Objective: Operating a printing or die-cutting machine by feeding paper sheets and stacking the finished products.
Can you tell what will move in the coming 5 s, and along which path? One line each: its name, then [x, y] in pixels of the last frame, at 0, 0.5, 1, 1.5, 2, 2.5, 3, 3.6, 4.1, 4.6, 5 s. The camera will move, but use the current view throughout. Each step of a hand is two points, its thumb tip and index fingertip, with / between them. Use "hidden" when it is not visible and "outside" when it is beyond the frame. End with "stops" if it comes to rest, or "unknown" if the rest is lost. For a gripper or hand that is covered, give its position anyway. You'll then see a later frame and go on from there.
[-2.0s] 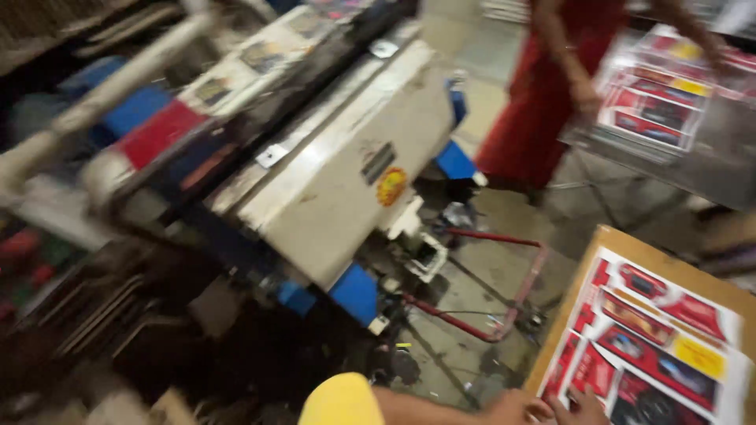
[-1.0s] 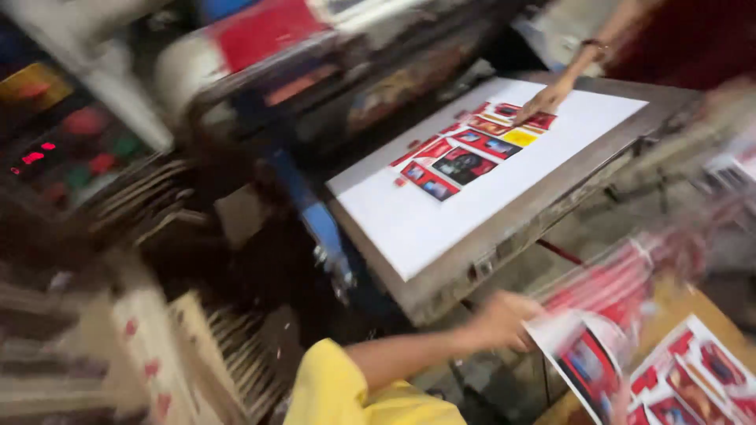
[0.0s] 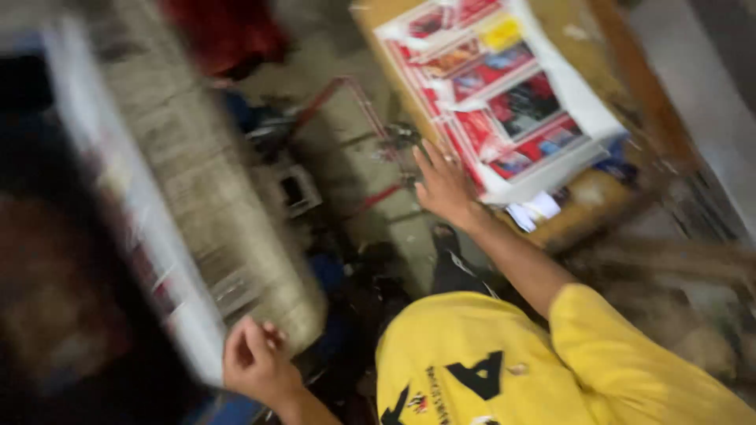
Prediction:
red car sticker sheet: [490, 89] [499, 89] [494, 96] [368, 121] [178, 203] [72, 263] [72, 263] [72, 263] [72, 263] [72, 263] hidden
red car sticker sheet: hidden hidden hidden [482, 99] [482, 99] [482, 99] [458, 101] [466, 131] [258, 136] [223, 194] hidden
left hand: [256, 316]/[258, 310] [451, 246]/[451, 241] [441, 201]/[442, 198] [339, 224]/[339, 216] [203, 275]/[217, 282] [272, 315]/[281, 309] [460, 255]/[453, 251] [456, 190]/[459, 199] [251, 257]/[267, 267] [205, 290]/[205, 302] [270, 335]/[277, 324]
right hand: [415, 188]/[414, 152] [450, 211]/[447, 184] [488, 182]/[495, 154] [445, 168]/[433, 150] [274, 219]/[263, 207] [419, 193]/[414, 165] [440, 192]/[434, 157] [497, 170]/[504, 149] [329, 187]/[316, 160] [292, 220]/[271, 199] [433, 196]/[431, 158]

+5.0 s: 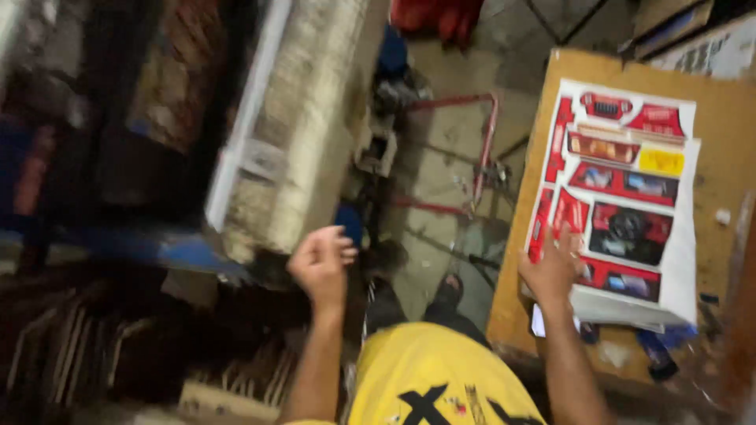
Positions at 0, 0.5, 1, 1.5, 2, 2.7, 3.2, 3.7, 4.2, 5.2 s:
red car sticker sheet: [614, 201] [591, 186] [601, 182] [448, 118] [358, 117] hidden hidden hidden [453, 19] hidden
red car sticker sheet: hidden hidden hidden [590, 204] [590, 204] [618, 212] [634, 194] [548, 186] [376, 127] hidden
left hand: [330, 232]/[339, 230] [530, 334]/[525, 322] [549, 254]/[552, 261] [367, 180]/[376, 185] [295, 166]/[293, 175] [461, 272]/[464, 269] [531, 261]/[538, 265] [510, 248]/[516, 248] [316, 175]/[319, 182] [492, 293]/[493, 291]
right hand: [518, 250]/[546, 220] [520, 249]/[525, 235] [599, 260]/[615, 245] [475, 197]/[487, 169] [391, 159]/[391, 142] [531, 267]/[561, 237] [563, 245]/[569, 231] [586, 271]/[578, 257] [410, 184]/[420, 161] [533, 267]/[545, 241]

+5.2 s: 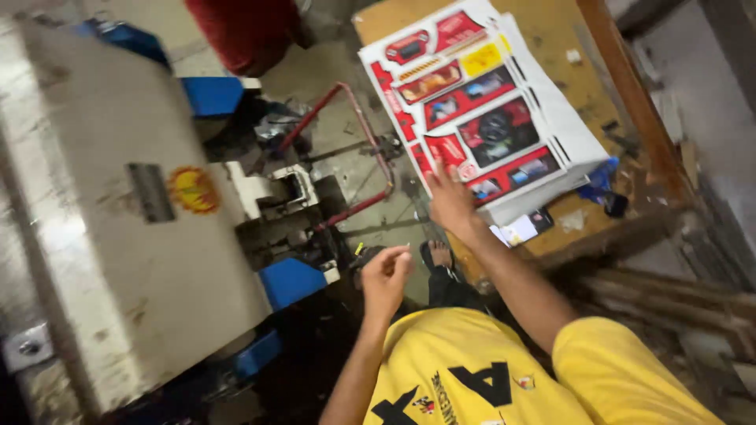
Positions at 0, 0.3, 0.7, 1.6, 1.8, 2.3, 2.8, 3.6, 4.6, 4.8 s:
red car sticker sheet: [467, 106] [463, 107] [460, 111] [173, 210] [142, 223] [142, 223] [142, 223] [142, 223] hidden hidden
red car sticker sheet: hidden hidden hidden [392, 153] [392, 153] [480, 127] [490, 97] [285, 167] [48, 247] [48, 247]
red car sticker sheet: hidden hidden hidden hidden hidden hidden hidden [477, 135] [472, 125] [495, 137]
left hand: [403, 257]/[406, 254] [437, 225]/[444, 224] [425, 199]/[435, 197] [198, 261]/[205, 267] [198, 276]/[196, 285] [312, 299]/[318, 290] [429, 216]/[442, 216] [313, 245]/[319, 238] [197, 336]/[213, 329] [380, 273]/[381, 266]
right hand: [436, 203]/[429, 174] [435, 194]/[434, 180] [522, 177]/[533, 160] [279, 223]/[271, 203] [276, 222]/[260, 208] [454, 204]/[461, 164] [442, 193]/[444, 160] [425, 191]/[410, 174] [431, 196]/[440, 167] [455, 222]/[463, 185]

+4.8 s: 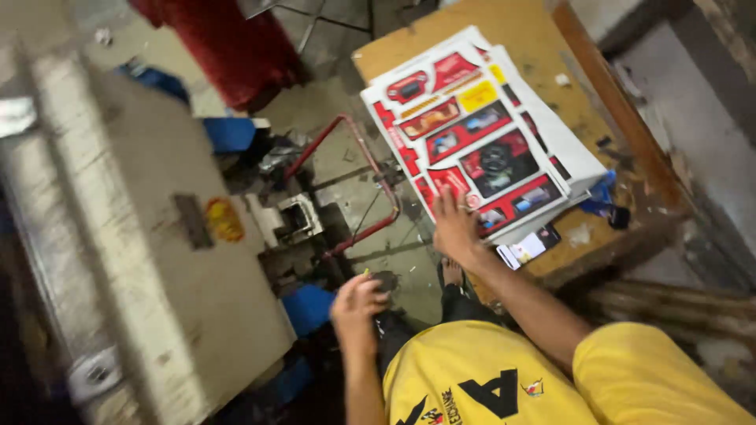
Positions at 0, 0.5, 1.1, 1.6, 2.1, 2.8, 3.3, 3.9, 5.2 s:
red car sticker sheet: [467, 142] [485, 138] [352, 182] [201, 228] [158, 265] hidden hidden hidden hidden
red car sticker sheet: hidden hidden [470, 141] [470, 141] [470, 141] [473, 146] [471, 147] [249, 185] hidden
red car sticker sheet: hidden hidden hidden hidden hidden hidden hidden [434, 184] [519, 162]
left hand: [362, 286]/[363, 279] [442, 239]/[457, 245] [369, 256]/[365, 239] [207, 293]/[216, 295] [172, 352]/[177, 350] [459, 258]/[459, 259] [457, 218]/[464, 218] [236, 297]/[249, 304] [462, 272]/[467, 272]
right hand: [439, 229]/[443, 192] [457, 220]/[457, 193] [456, 215]/[443, 213] [288, 240]/[279, 216] [329, 241]/[313, 226] [450, 219]/[451, 199] [536, 197]/[545, 179] [320, 227]/[306, 209] [464, 233]/[463, 209]

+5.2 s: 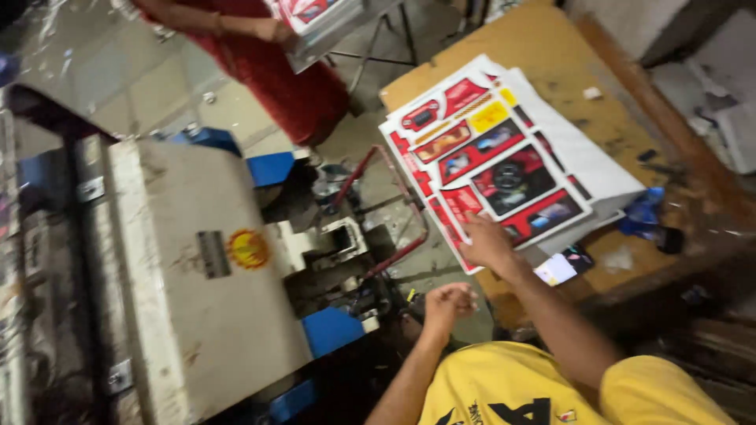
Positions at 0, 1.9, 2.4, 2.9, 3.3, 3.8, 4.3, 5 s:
red car sticker sheet: [487, 168] outside stops
red car sticker sheet: hidden [86, 323] [318, 218] [453, 134] [398, 202] [110, 327] outside outside
red car sticker sheet: hidden hidden hidden hidden hidden [413, 207] [413, 207] [505, 169]
left hand: [461, 285]/[467, 286] [91, 391]/[78, 324] unknown
right hand: [463, 245]/[465, 222] [388, 238]/[382, 215] [443, 234]/[440, 200] [458, 238]/[459, 227] [528, 218]/[534, 200] [334, 229]/[330, 202] [340, 251]/[325, 229] [479, 235]/[483, 211]

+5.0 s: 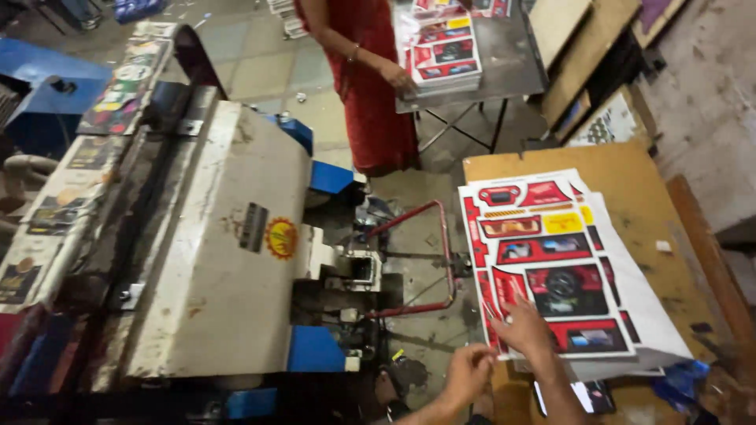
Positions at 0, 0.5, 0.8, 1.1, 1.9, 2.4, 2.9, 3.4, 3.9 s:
red car sticker sheet: [543, 266] [531, 271] [462, 248] [311, 226] [244, 246] stops
red car sticker sheet: hidden hidden [555, 253] [555, 253] [555, 253] [554, 274] [551, 267] [390, 221] [337, 236]
left hand: [489, 356]/[493, 355] [500, 328]/[507, 324] [449, 305]/[458, 303] [297, 290]/[306, 300] [240, 333]/[242, 331] [491, 366]/[495, 366] [524, 326]/[531, 331] [341, 297]/[358, 303] [274, 293]/[278, 297]
right hand: [493, 319]/[504, 296] [582, 344]/[605, 326] [533, 317]/[532, 298] [386, 260]/[384, 244] [460, 310]/[470, 279] [504, 333]/[510, 313] [606, 348]/[630, 334] [442, 277]/[436, 262] [350, 281]/[349, 265]

